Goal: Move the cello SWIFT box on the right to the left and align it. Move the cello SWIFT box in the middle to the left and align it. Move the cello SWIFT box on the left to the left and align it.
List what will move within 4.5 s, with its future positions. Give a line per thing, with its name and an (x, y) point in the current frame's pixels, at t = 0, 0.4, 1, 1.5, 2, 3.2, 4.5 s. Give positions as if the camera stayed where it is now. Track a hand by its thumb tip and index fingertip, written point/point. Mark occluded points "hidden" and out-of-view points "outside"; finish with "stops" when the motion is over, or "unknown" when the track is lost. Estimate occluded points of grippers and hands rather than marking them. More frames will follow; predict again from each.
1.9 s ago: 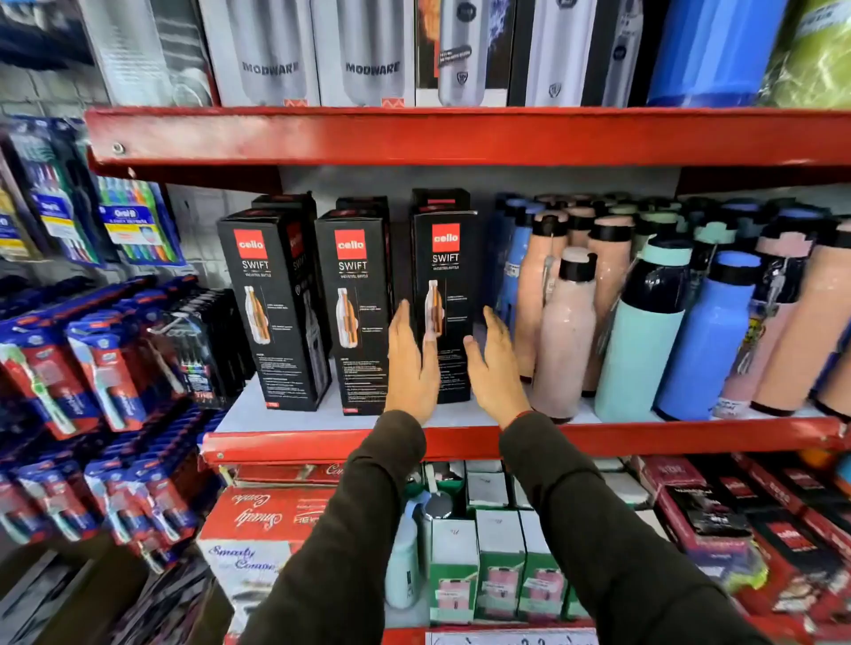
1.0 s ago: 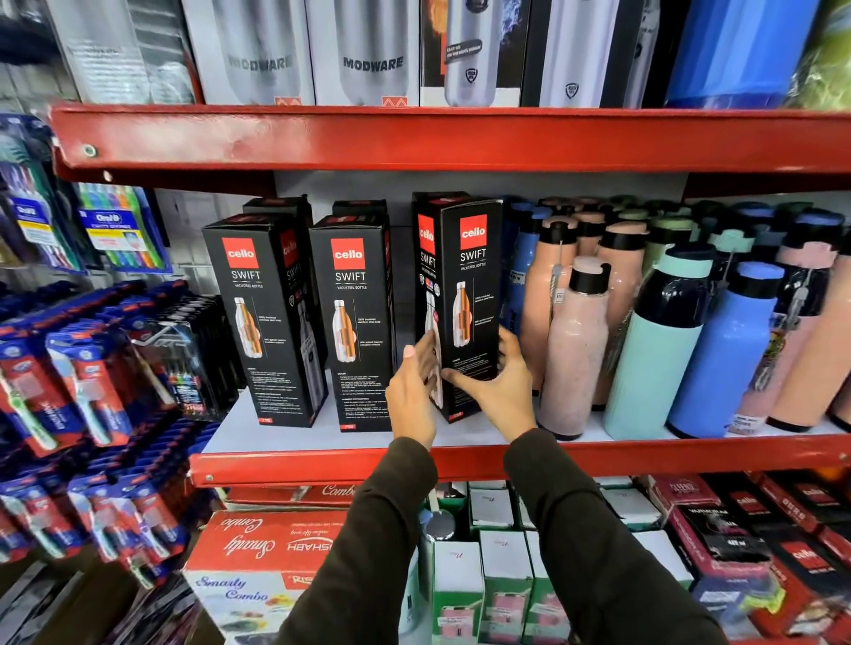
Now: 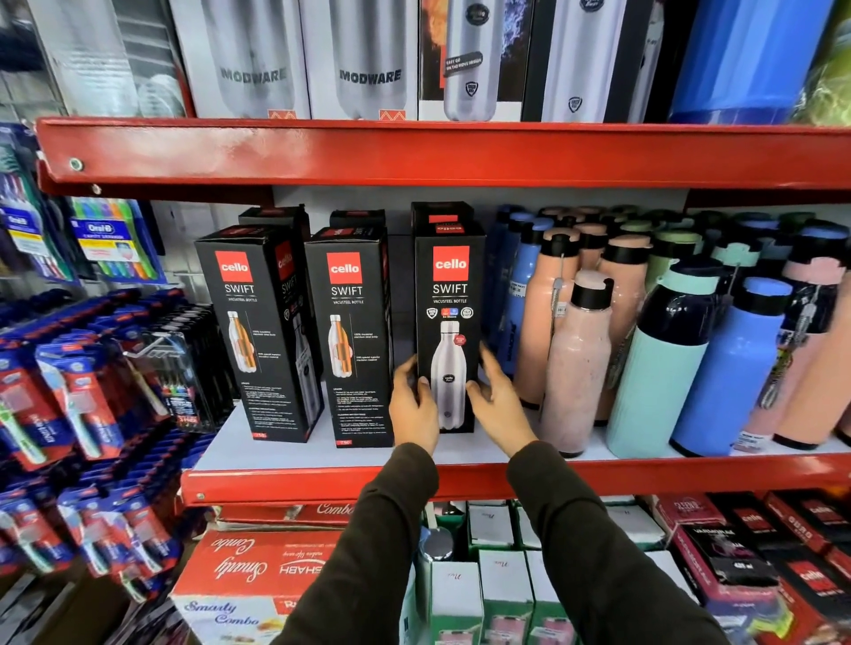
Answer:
black cello SWIFT box: (351, 338) (351, 338) (351, 338) (356, 335) (364, 315) (361, 334) (347, 332)
left hand: (422, 382)/(418, 359) (421, 385)/(414, 361) (349, 384)/(331, 358) (301, 381)/(330, 371) (308, 384)/(313, 364) (331, 413)/(332, 383) (172, 373)/(225, 372)
right hand: (471, 388)/(477, 344) (473, 386)/(478, 370) (414, 397)/(413, 376) (344, 422)/(384, 373) (338, 406)/(386, 355) (373, 405)/(385, 374) (223, 410)/(276, 362)

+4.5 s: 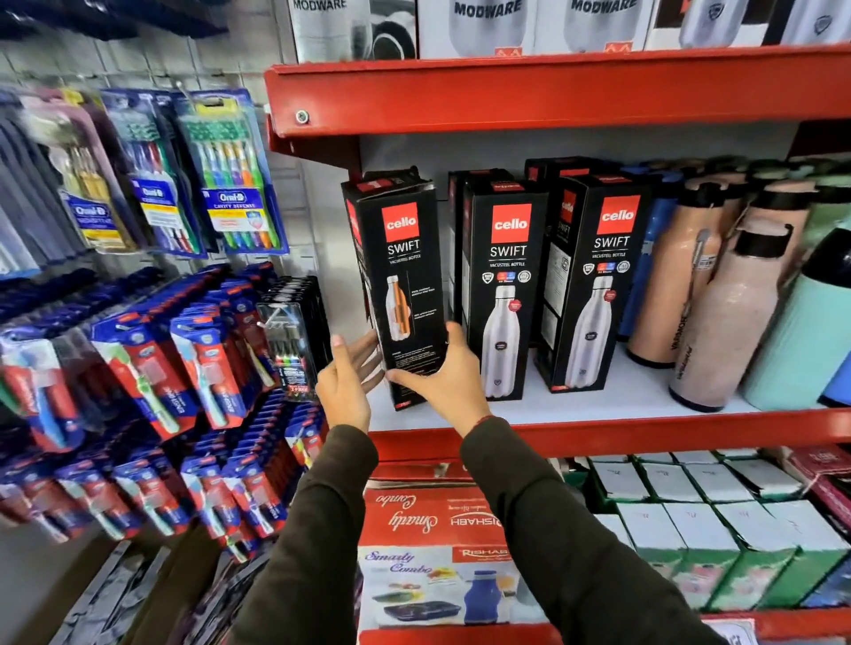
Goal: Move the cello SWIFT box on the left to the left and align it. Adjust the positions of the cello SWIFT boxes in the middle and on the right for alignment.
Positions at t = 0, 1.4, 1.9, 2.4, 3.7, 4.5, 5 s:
black cello SWIFT box: (503, 293) (503, 293) (503, 293) (503, 293) (513, 307) (521, 311) (521, 311)
black cello SWIFT box: (403, 293) (396, 302) (394, 317) stops
left hand: (337, 338)/(375, 337) (371, 351)/(373, 337) (368, 372)/(368, 358) (370, 394)/(369, 370) (483, 357)/(474, 342) (508, 382)/(497, 356) (575, 339)/(544, 324)
right hand: (389, 372)/(427, 325) (425, 347)/(428, 323) (427, 370)/(428, 346) (485, 369)/(475, 353) (537, 363)/(535, 345) (600, 361)/(593, 345) (613, 336)/(610, 324)

